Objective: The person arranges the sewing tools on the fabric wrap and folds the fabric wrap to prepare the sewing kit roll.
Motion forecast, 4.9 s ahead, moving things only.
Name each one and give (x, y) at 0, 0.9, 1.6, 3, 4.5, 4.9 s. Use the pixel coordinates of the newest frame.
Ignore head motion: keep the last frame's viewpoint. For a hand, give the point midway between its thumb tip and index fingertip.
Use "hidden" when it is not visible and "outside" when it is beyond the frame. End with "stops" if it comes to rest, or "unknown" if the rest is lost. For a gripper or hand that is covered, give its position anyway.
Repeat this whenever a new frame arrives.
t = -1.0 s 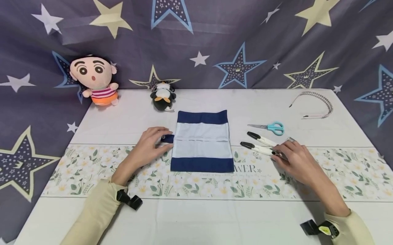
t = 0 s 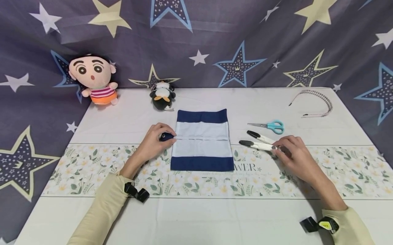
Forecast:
white thread snips with black cap: (257, 145) (254, 138) (251, 134) (213, 121) (203, 125) (202, 126)
right hand: (269, 149) (265, 135) (259, 125) (221, 109) (202, 110) (200, 111)

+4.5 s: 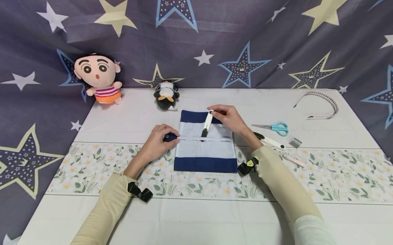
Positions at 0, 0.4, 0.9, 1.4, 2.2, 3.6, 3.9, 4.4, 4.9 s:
white thread snips with black cap: (207, 126) (205, 126) (203, 128) (203, 132) (203, 138) stops
right hand: (206, 111) (204, 111) (200, 113) (199, 117) (198, 123) (202, 125) (218, 124) (256, 129) (274, 141)

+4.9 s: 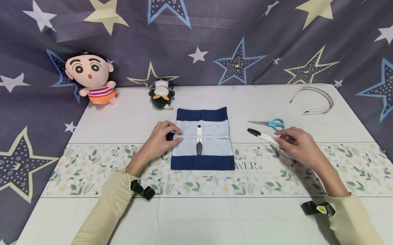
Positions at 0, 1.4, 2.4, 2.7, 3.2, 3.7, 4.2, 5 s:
white thread snips with black cap: (264, 136) (265, 135) (263, 126) (262, 124) (248, 118) (231, 117) (214, 116) (200, 120)
right hand: (270, 137) (275, 140) (275, 122) (271, 117) (257, 109) (239, 106) (220, 104) (202, 105)

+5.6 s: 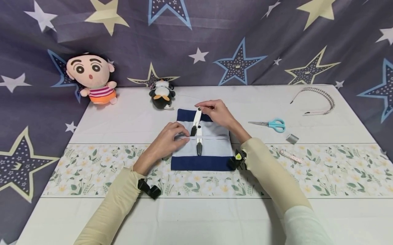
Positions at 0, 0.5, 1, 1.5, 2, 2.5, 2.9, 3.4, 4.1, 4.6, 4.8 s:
white thread snips with black cap: (196, 122) (194, 126) (193, 129) (192, 132) (192, 135) (192, 139) stops
right hand: (195, 107) (192, 111) (189, 115) (188, 119) (188, 121) (187, 125) (186, 127) (185, 126) (202, 116) (242, 111) (257, 112)

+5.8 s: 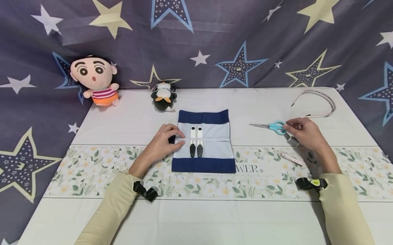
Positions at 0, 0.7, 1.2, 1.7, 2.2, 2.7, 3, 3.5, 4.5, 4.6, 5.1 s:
small scissors with turquoise handles: (271, 127) (270, 127) (270, 126) (270, 124) (269, 122) (262, 117) (253, 116) (236, 116) (220, 121) (219, 122) (214, 123)
right hand: (280, 124) (278, 125) (279, 124) (279, 120) (279, 116) (273, 111) (266, 109) (248, 109) (225, 111) (223, 110) (215, 111)

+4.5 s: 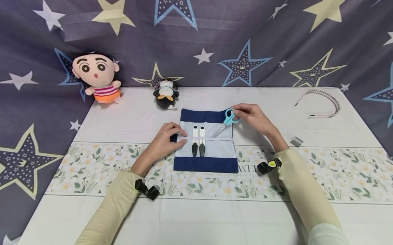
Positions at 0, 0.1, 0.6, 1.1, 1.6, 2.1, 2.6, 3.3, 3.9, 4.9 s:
small scissors with turquoise handles: (227, 122) (225, 122) (219, 123) (216, 125) (214, 129) (213, 132) (212, 133) stops
right hand: (228, 110) (226, 110) (218, 110) (213, 111) (210, 115) (207, 117) (205, 120) (205, 124) (206, 124) (253, 115)

